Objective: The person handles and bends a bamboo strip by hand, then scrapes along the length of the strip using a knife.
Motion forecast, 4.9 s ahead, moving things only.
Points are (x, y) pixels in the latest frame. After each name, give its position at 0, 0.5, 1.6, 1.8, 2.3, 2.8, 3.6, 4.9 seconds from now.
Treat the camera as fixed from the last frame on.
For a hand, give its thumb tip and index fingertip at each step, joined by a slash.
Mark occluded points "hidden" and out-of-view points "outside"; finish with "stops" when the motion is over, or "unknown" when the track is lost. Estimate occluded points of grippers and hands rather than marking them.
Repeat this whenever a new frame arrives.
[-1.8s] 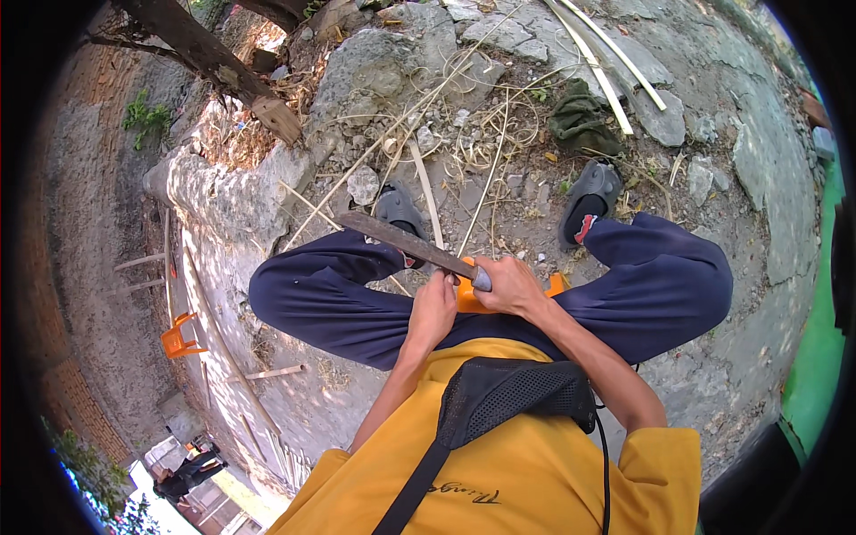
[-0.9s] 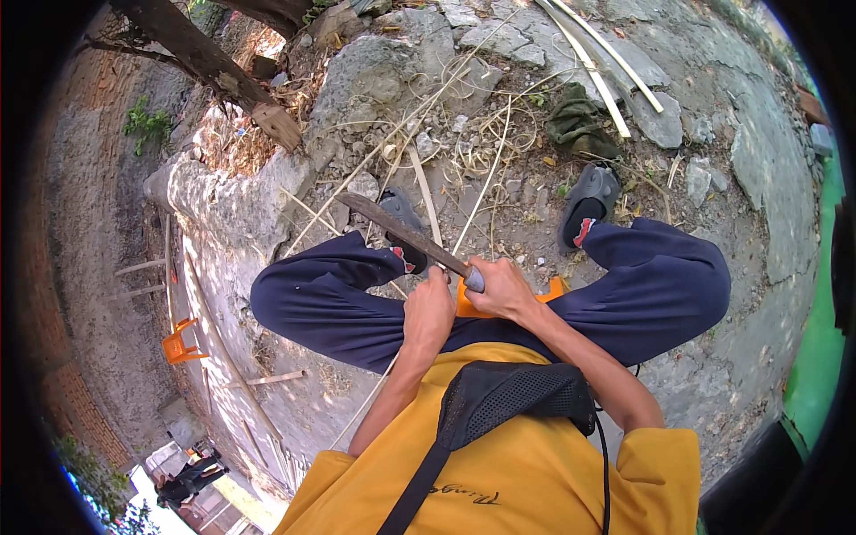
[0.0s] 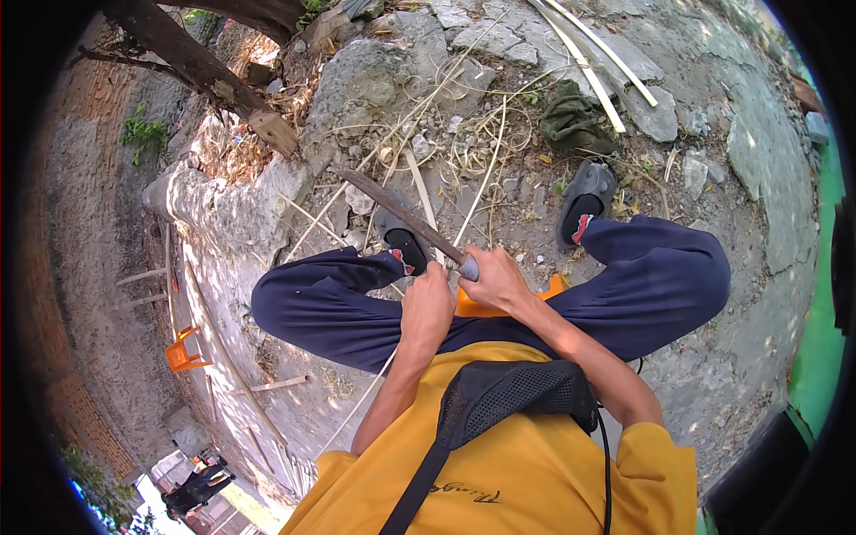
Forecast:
long thin bamboo strip: (457, 242) (458, 240) (461, 237) (454, 244) (458, 239) (454, 245) (456, 237) (441, 281)
left hand: (445, 271)/(438, 276) (444, 271)/(438, 274) (447, 267)/(441, 272) (443, 269)/(437, 272) (444, 270)/(438, 272) (443, 269)/(438, 273) (443, 266)/(435, 271) (422, 265)/(461, 303)
right hand: (463, 277)/(468, 262) (466, 275)/(471, 261) (463, 269)/(468, 255) (461, 276)/(467, 262) (466, 271)/(470, 256) (460, 277)/(464, 262) (464, 270)/(469, 255) (485, 266)/(491, 245)

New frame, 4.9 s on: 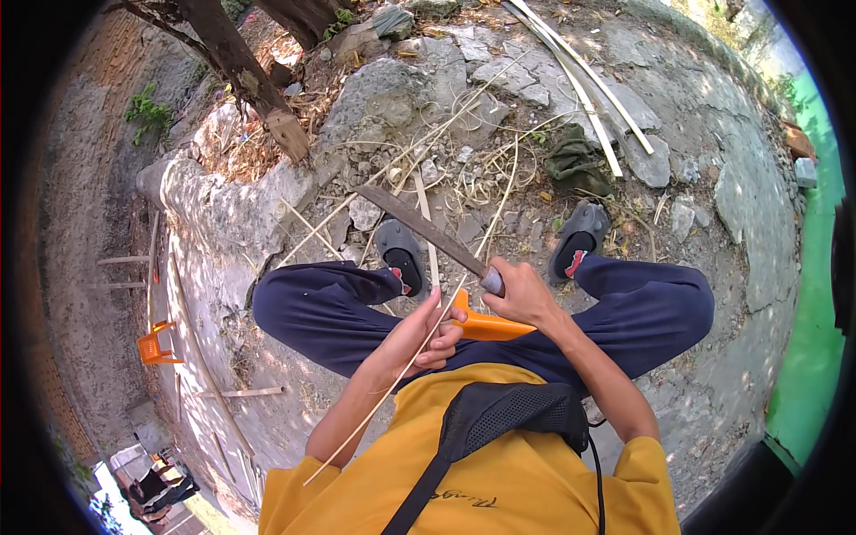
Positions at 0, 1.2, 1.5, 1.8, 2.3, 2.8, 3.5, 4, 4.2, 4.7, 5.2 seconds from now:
long knife with grey handle: (431, 233) (430, 252) (440, 240) (455, 223) (443, 240) (446, 232) (459, 212) (453, 210) (468, 203) (445, 194) (456, 198)
long thin bamboo strip: (451, 300) (469, 305) (470, 301) (474, 296) (473, 296) (472, 295) (470, 288) (469, 287) (469, 288) (395, 296) (397, 308)
left hand: (434, 283)/(467, 321) (460, 312)/(455, 333) (460, 312)/(455, 334) (462, 311)/(456, 333) (461, 313)/(456, 336) (459, 314)/(453, 335) (455, 312)/(448, 332) (452, 313)/(443, 332) (451, 312)/(442, 331) (376, 295)/(376, 334) (317, 271)/(359, 268)
right hand: (488, 290)/(495, 271) (496, 309)/(498, 295) (499, 299)/(501, 287) (504, 287)/(506, 274) (500, 296)/(500, 286) (501, 285)/(505, 274) (504, 265)/(509, 257) (502, 266)/(508, 258) (507, 251)/(513, 245) (478, 257)/(487, 257) (474, 264)/(480, 271)

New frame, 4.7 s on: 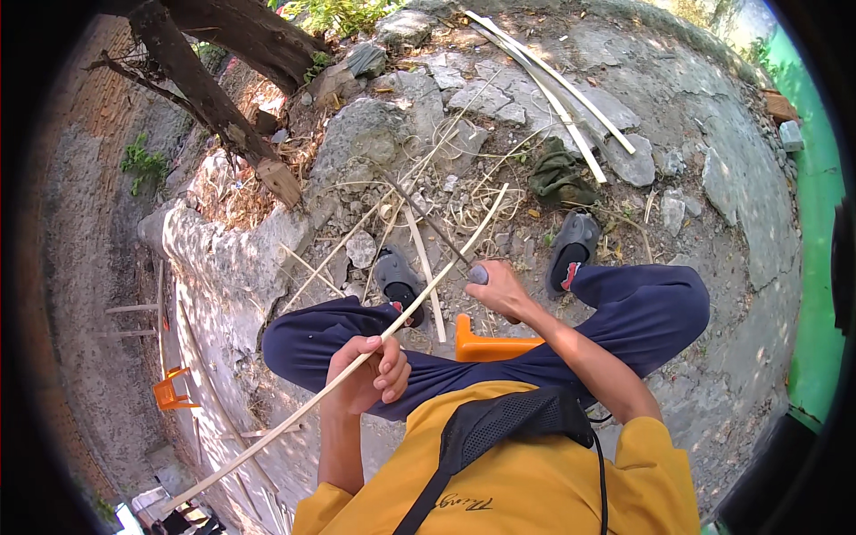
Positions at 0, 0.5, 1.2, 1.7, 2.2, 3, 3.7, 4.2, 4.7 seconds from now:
long knife with grey handle: (433, 226) (444, 229) (457, 214) (426, 249) (393, 247) (402, 244) (419, 233) (415, 228) (447, 221)
long thin bamboo strip: (391, 330) (391, 342) (391, 320) (384, 330) (373, 308) (382, 312) (370, 301) (362, 296) (381, 300)
left hand: (373, 331)/(376, 367) (315, 316)/(353, 310) (313, 381)/(386, 344) (303, 374)/(374, 345) (294, 334)/(367, 316) (294, 349)/(365, 325) (282, 318)/(354, 314) (271, 318)/(345, 310) (327, 345)/(374, 302)
right hand: (471, 283)/(480, 282) (468, 291)/(475, 296) (470, 287)/(476, 293) (471, 322)/(474, 312) (461, 333)/(460, 321) (465, 312)/(470, 308) (460, 310)/(464, 306) (454, 306)/(453, 297) (468, 288)/(472, 289)

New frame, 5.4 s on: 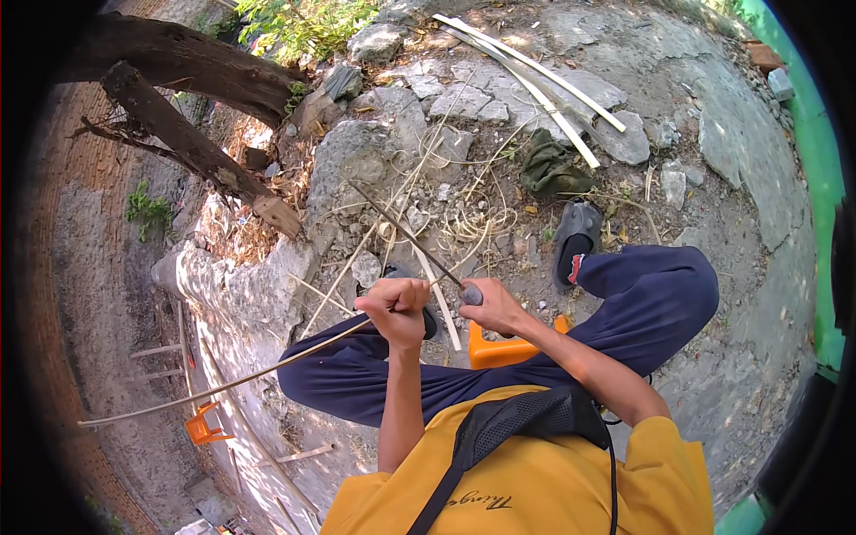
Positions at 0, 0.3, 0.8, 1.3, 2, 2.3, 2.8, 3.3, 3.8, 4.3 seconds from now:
long knife with grey handle: (415, 241) (433, 239) (438, 240) (442, 242) (467, 252) (451, 248) (458, 234) (483, 244) (490, 241) (439, 230)
long thin bamboo strip: (374, 318) (376, 318) (372, 315) (363, 310) (340, 280) (333, 254) (337, 221) (323, 219) stops
left hand: (346, 302)/(392, 306) (347, 306)/(392, 307) (338, 308)/(387, 307) (317, 305)/(369, 304) (295, 264)/(345, 276) (288, 232)/(335, 252) (303, 187)/(347, 219) (285, 188)/(325, 213) stops
right hand: (462, 306)/(468, 299) (471, 295)/(479, 291) (474, 290)/(483, 288) (481, 294)/(488, 291) (490, 294)/(499, 294) (489, 297)/(496, 297) (483, 293)/(490, 297) (494, 289)/(501, 292) (499, 286)/(504, 289) (476, 291)/(483, 291)

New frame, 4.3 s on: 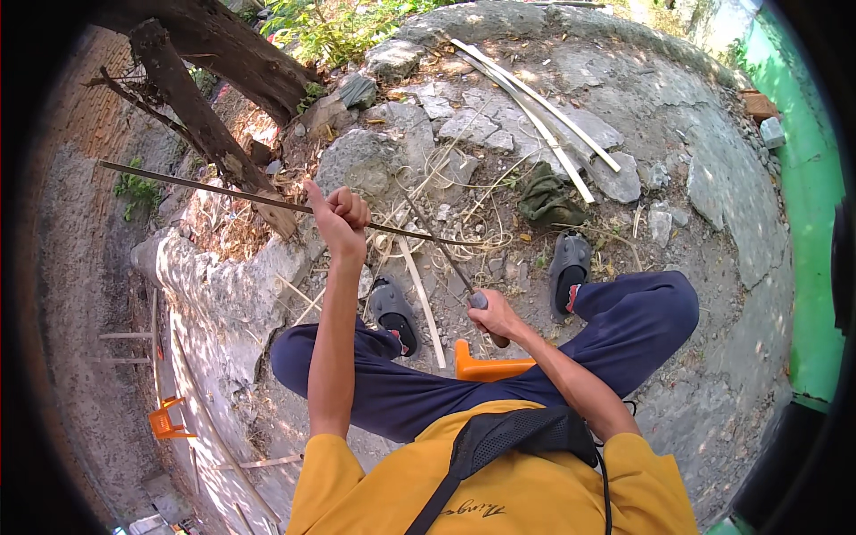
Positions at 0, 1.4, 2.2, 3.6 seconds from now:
long knife with grey handle: (441, 246) (506, 260) (478, 247) (399, 184)
long thin bamboo strip: (337, 218) (326, 214) (320, 216) (266, 141)
left hand: (300, 180)/(335, 213) (295, 185)/(323, 204) (354, 184)/(361, 201) (386, 192)/(388, 187)
right hand: (472, 308)/(477, 309) (493, 298)/(500, 304) (485, 295)/(491, 298) (444, 309)/(445, 301)

